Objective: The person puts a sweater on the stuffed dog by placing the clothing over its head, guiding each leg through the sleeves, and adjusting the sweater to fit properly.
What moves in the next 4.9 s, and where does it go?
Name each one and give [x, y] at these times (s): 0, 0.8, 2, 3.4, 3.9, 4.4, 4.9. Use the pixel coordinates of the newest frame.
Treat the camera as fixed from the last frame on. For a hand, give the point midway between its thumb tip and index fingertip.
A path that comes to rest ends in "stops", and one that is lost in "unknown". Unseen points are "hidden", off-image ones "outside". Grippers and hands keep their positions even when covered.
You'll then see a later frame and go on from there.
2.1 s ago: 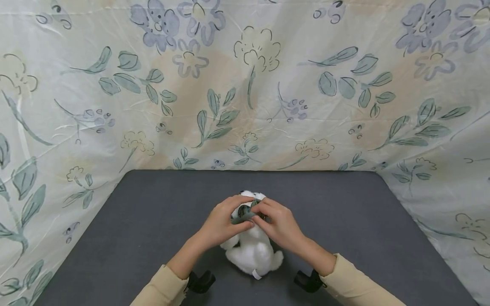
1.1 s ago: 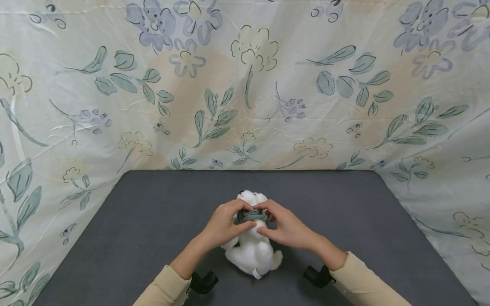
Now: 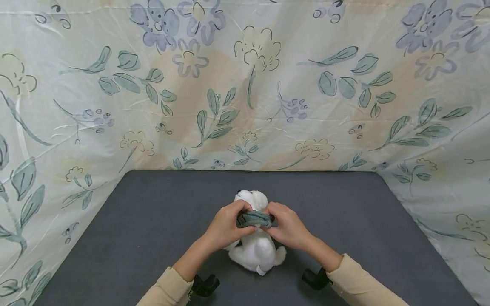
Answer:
left hand: [255, 223] [254, 218] [256, 219] [272, 220] stops
right hand: [263, 226] [264, 225] [269, 216] stops

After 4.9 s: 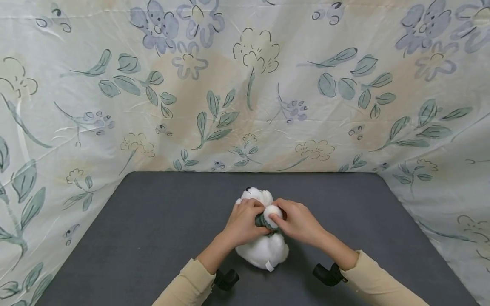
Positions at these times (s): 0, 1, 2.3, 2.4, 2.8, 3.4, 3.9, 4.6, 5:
small green sweater: [263, 222] [263, 220] [261, 218] [261, 219] [260, 217] [268, 221] [267, 216] [264, 212] [256, 216]
left hand: [272, 222] [273, 222] [253, 225] [249, 227] [244, 217] [263, 214] [274, 223] [275, 227] [251, 220]
right hand: [272, 217] [273, 216] [278, 216] [278, 216] [281, 219] [284, 233] [287, 237] [280, 230] [279, 232]

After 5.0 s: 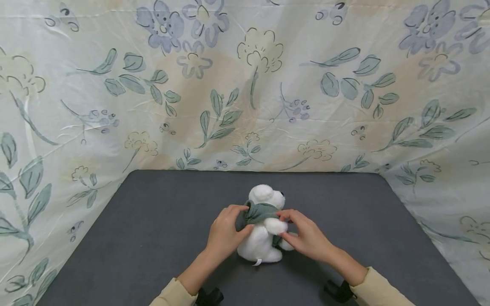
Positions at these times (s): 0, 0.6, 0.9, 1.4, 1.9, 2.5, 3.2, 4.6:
left hand: [253, 218] [256, 220] [256, 218] [260, 218] [264, 220] [262, 221] [260, 222] [258, 214]
right hand: [282, 230] [277, 228] [277, 229] [274, 227] [268, 224] [266, 220] [268, 220] [265, 217]

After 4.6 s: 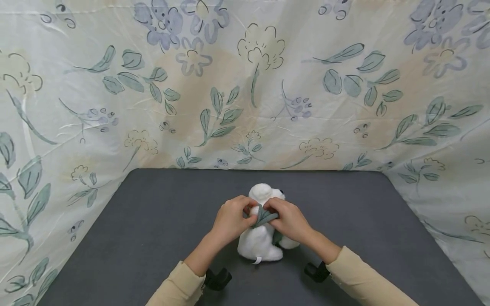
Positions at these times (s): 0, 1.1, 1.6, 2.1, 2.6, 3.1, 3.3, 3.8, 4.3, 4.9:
white stuffed dog: [263, 225] [263, 225] [262, 225] [261, 224] [260, 223] [260, 223] [259, 222] [259, 222] [259, 221] [252, 217]
small green sweater: [265, 217] [264, 218] [265, 219] [266, 217] [266, 217] [267, 217] [266, 217] [265, 216] [266, 216] [254, 207]
left hand: [259, 213] [257, 214] [257, 213] [254, 210] [257, 210] [257, 210] [256, 209] [252, 208] [254, 209] [239, 203]
right hand: [266, 216] [266, 218] [268, 218] [271, 216] [260, 214] [259, 216] [259, 214] [260, 213] [259, 212] [279, 208]

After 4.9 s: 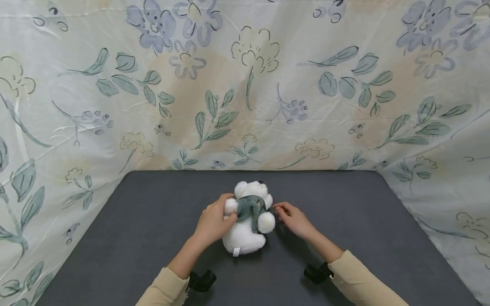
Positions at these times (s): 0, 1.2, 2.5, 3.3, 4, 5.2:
white stuffed dog: [248, 218] [259, 213] [256, 219] [253, 217] stops
small green sweater: [250, 208] [256, 210] [256, 226] [257, 224] [257, 225] [257, 229]
left hand: [236, 205] [241, 213] [254, 198] [249, 193] [247, 196] [246, 198]
right hand: [275, 209] [269, 212] [260, 218] [266, 210] [278, 219] [266, 215]

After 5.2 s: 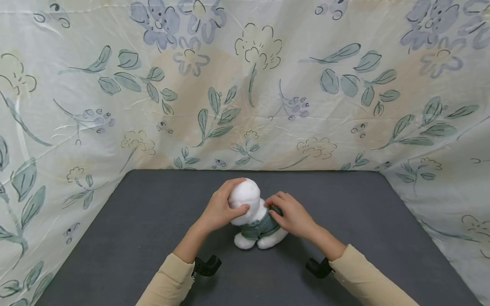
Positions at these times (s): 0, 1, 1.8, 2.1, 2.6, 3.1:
left hand: [249, 194] [248, 190] [237, 185] [238, 186] [246, 198] [252, 202]
right hand: [269, 211] [264, 207] [260, 206] [263, 201] [266, 197] [272, 194]

